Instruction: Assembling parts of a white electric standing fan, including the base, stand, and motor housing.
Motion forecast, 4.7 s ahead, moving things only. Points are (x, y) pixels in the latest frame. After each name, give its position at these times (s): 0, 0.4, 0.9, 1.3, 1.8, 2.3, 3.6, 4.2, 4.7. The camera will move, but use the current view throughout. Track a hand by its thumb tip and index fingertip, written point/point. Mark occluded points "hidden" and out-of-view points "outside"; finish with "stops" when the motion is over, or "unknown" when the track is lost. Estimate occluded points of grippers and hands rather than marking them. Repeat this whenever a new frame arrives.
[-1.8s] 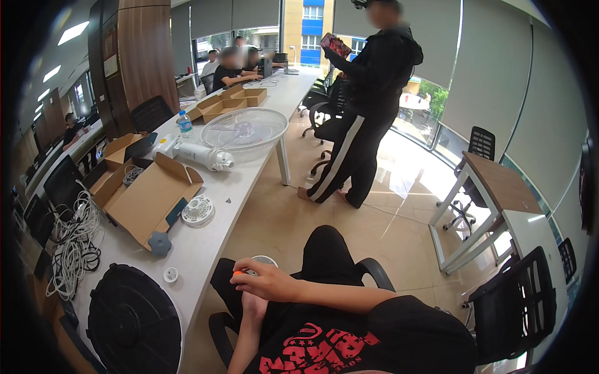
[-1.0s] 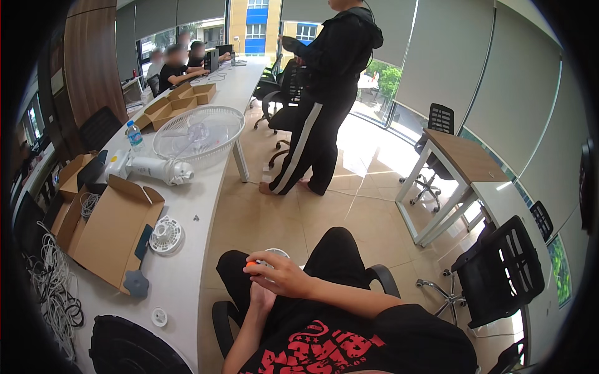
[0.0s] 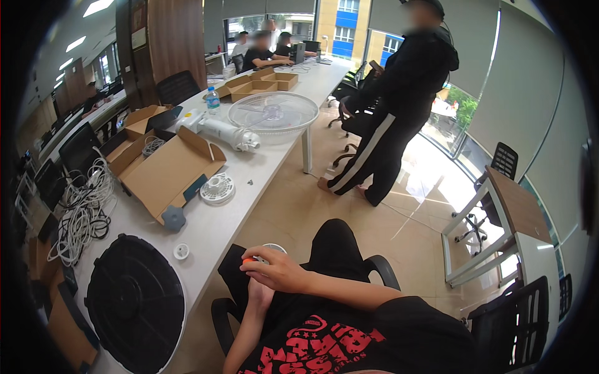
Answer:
orange-handled screwdriver: (251, 260) (253, 261) (255, 262) (283, 237) hidden hidden hidden (294, 235) (274, 248)
white fan stand column with round end: (272, 253) (276, 252) (279, 251) (304, 243) (311, 241) (288, 246) (297, 246) (312, 240) (286, 246)
right hand: (251, 275)/(243, 266) (246, 283)/(235, 277) (256, 270)/(250, 256) (279, 252)/(273, 239) (284, 249)/(279, 237) (260, 262)/(257, 253) (268, 261)/(263, 252) (287, 250)/(283, 238) (266, 265)/(260, 255)

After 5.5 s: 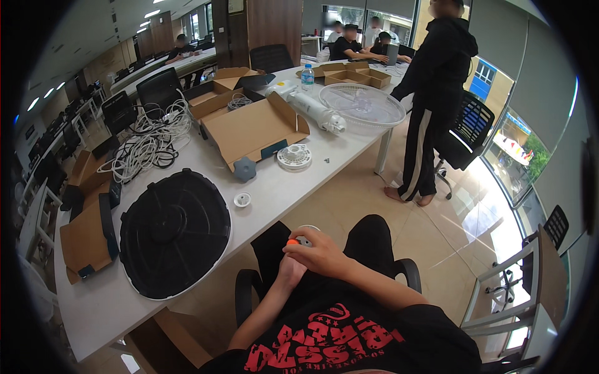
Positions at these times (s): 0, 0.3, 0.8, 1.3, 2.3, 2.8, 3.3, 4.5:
orange-handled screwdriver: (296, 242) (310, 237) (333, 228) (353, 219) (296, 240) (305, 239) (338, 226) (322, 225)
white fan stand column with round end: (308, 236) (317, 232) (351, 233) (338, 234) (310, 235) (316, 235) (350, 233) (337, 233)
left hand: (291, 240)/(302, 234) (301, 236)/(315, 231) (337, 232)/(349, 232) (350, 234)/(360, 235) (294, 240)/(306, 235) (301, 236)/(313, 234) (335, 233)/(346, 232) (323, 233)/(333, 229)
right hand: (293, 257)/(284, 247) (299, 249)/(292, 239) (337, 234)/(332, 222) (347, 231)/(345, 217) (294, 253)/(284, 245) (301, 253)/(295, 243) (331, 239)/(326, 226) (316, 238)/(313, 227)

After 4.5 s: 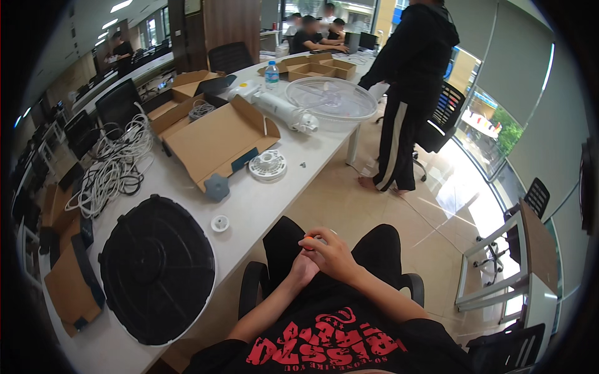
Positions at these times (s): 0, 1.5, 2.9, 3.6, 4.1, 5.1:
orange-handled screwdriver: (311, 239) (325, 246) (327, 240) (341, 238) (358, 230) (336, 237)
white fan stand column with round end: (324, 239) (343, 241) (312, 257) (326, 257) (340, 255) (324, 255)
left hand: (309, 241)/(319, 236) (326, 242)/(336, 240) (310, 248)/(304, 250) (329, 249)/(318, 251) (345, 249)/(332, 248) (325, 249)/(313, 251)
right hand: (306, 253)/(302, 243) (321, 252)/(320, 241) (325, 249)/(324, 229) (339, 247)/(338, 227) (354, 238)/(359, 221) (334, 244)/(335, 226)

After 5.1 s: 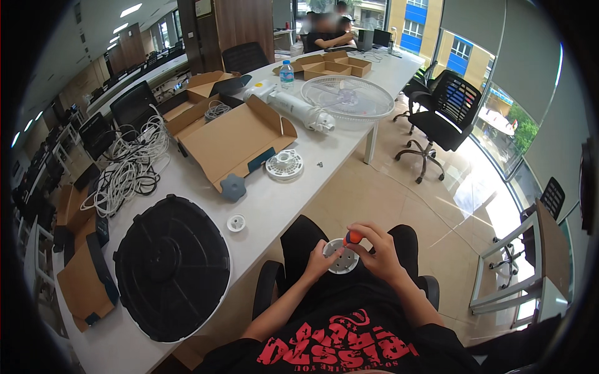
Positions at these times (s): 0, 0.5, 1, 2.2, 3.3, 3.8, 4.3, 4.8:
orange-handled screwdriver: (352, 238) (343, 244) (351, 242) (367, 236) (340, 245) (351, 242) (368, 236) (367, 237)
left hand: (341, 249)/(329, 251) (334, 250)/(321, 253) (340, 249)/(329, 251) (354, 246)/(343, 248) (331, 249)/(321, 253) (340, 249)/(330, 251) (354, 247)/(344, 248) (354, 247)/(343, 248)
right hand: (350, 246)/(351, 228) (344, 252)/(340, 234) (353, 250)/(348, 230) (366, 246)/(366, 227) (343, 253)/(334, 234) (353, 250)/(348, 231) (368, 245)/(366, 225) (366, 245)/(364, 227)

